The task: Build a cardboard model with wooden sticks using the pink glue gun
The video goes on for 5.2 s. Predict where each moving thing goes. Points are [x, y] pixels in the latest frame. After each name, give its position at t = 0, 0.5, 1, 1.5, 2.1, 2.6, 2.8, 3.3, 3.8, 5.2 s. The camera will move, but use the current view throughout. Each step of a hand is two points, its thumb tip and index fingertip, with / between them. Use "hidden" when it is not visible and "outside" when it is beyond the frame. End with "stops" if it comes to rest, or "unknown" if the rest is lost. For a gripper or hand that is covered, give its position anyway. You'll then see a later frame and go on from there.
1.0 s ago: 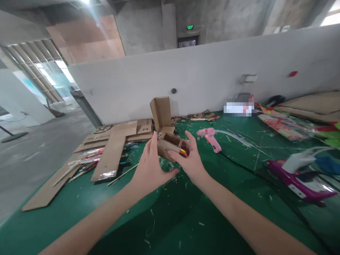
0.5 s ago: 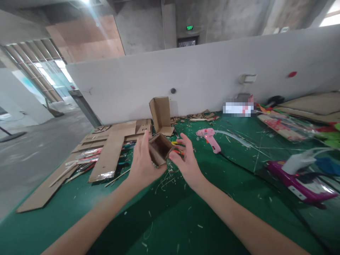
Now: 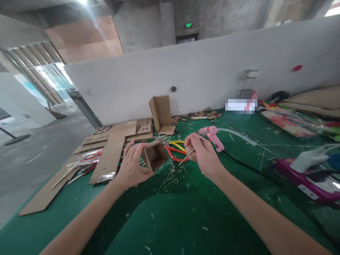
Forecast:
small open cardboard box: [155, 157] [158, 158] [157, 156] [156, 155] [156, 155] [155, 159] [155, 161] [152, 164] [155, 162] [160, 169]
left hand: [152, 165]/[149, 144] [152, 166]/[150, 151] [152, 165]/[151, 154] [152, 166]/[150, 153] [152, 163]/[150, 145] [146, 169]/[152, 140] [146, 174]/[154, 142] [144, 178]/[152, 142] [144, 176]/[153, 146] [151, 180]/[160, 146]
right hand: [190, 135]/[186, 149] [172, 160]/[166, 159] [173, 163]/[170, 162] [172, 169]/[162, 163] [175, 165]/[167, 160] [177, 161]/[169, 158] [178, 158]/[171, 156] [171, 163]/[166, 163] [177, 172]/[168, 174] [171, 165]/[163, 164]

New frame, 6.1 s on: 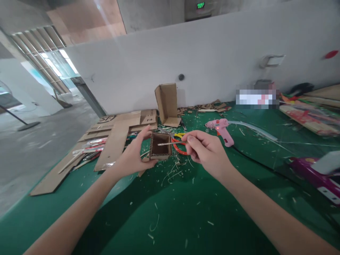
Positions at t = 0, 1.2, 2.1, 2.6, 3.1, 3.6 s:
small open cardboard box: [160, 146] [165, 158] stops
short thin wooden stick: [173, 143] [168, 148] [167, 147] [165, 147] [161, 145] [164, 143]
left hand: [156, 160]/[151, 126] [159, 153]/[159, 150] [155, 147]/[156, 149] [153, 143]/[154, 151] [144, 140]/[158, 148] [140, 134]/[157, 146]
right hand: [187, 136]/[182, 143] [176, 142]/[175, 147] [176, 143]/[173, 146] [176, 142]/[171, 146] [175, 143]/[171, 144] [177, 140]/[173, 141]

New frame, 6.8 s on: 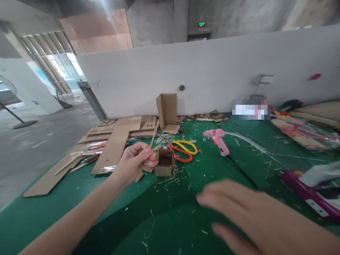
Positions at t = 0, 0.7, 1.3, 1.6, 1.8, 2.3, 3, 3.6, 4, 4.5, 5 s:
short thin wooden stick: [155, 135] [155, 149] [163, 149] [172, 145] [172, 152] [175, 160] [175, 157] hidden hidden hidden [183, 139]
left hand: [152, 150]/[149, 154] [153, 154]/[151, 152] [158, 153]/[159, 156] [166, 144]/[170, 145] [168, 154]/[166, 157] [171, 164]/[162, 165] [171, 159]/[166, 161] [166, 155]/[167, 155] [164, 153]/[169, 150] [161, 149]/[166, 148] [158, 141]/[161, 141]
right hand: [202, 203]/[186, 188] [164, 145]/[162, 146] [170, 149]/[170, 150] [178, 145]/[176, 146] [179, 148]/[180, 153] [179, 148]/[180, 154] [180, 146]/[180, 152] [180, 144]/[180, 153] [181, 144]/[182, 152] [176, 145]/[176, 151] [183, 142]/[183, 149]

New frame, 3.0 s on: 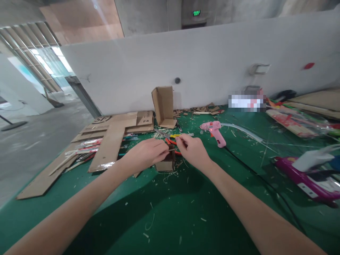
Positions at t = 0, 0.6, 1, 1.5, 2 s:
short thin wooden stick: [173, 150] hidden hidden hidden [180, 132]
left hand: [168, 152]/[163, 155] [163, 148]/[164, 149] [161, 147]/[166, 144] [158, 143]/[162, 142] [154, 135]/[157, 135]

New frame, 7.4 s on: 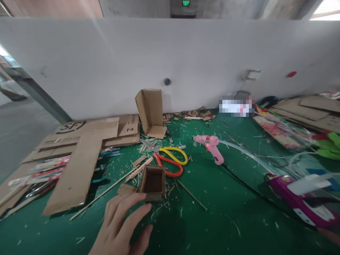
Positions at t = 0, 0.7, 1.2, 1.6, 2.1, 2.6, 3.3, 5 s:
small open cardboard box: [153, 183] [150, 180] [151, 179] [151, 179] [153, 178] [149, 167] [150, 166] hidden
red and yellow scissors: [167, 157] [167, 157] [167, 157] [153, 152] [148, 163] stops
thick pale wooden stick: [139, 169] [139, 169] [136, 164] [129, 151] stops
long thin wooden stick: [106, 191] [106, 191] [101, 197] [98, 200] [110, 176] stops
left hand: [139, 218]/[149, 210] [136, 192]/[140, 170] [126, 167]/[124, 168] [123, 154]/[121, 155] [148, 203]/[151, 157] [151, 187]/[144, 156] [152, 184]/[145, 153] [155, 135]/[149, 102]

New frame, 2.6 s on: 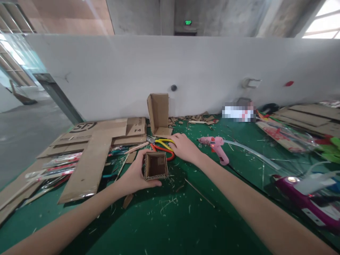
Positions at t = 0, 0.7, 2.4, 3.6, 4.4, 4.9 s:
small open cardboard box: [156, 165] [157, 164] hidden [145, 172] [146, 167] [145, 160]
tall folded cardboard model: [159, 115] [159, 115] [166, 115] [139, 141] [135, 134] [135, 130]
left hand: [160, 181]/[154, 152] [161, 178]/[155, 149] [165, 132]/[161, 103] [140, 160]/[143, 149] [138, 149]/[132, 136] [139, 146]/[133, 134]
right hand: [170, 143]/[168, 139] [170, 133]/[168, 129] [165, 128]/[174, 114] [154, 159]/[154, 137] [163, 162]/[165, 152] [159, 149]/[162, 143]

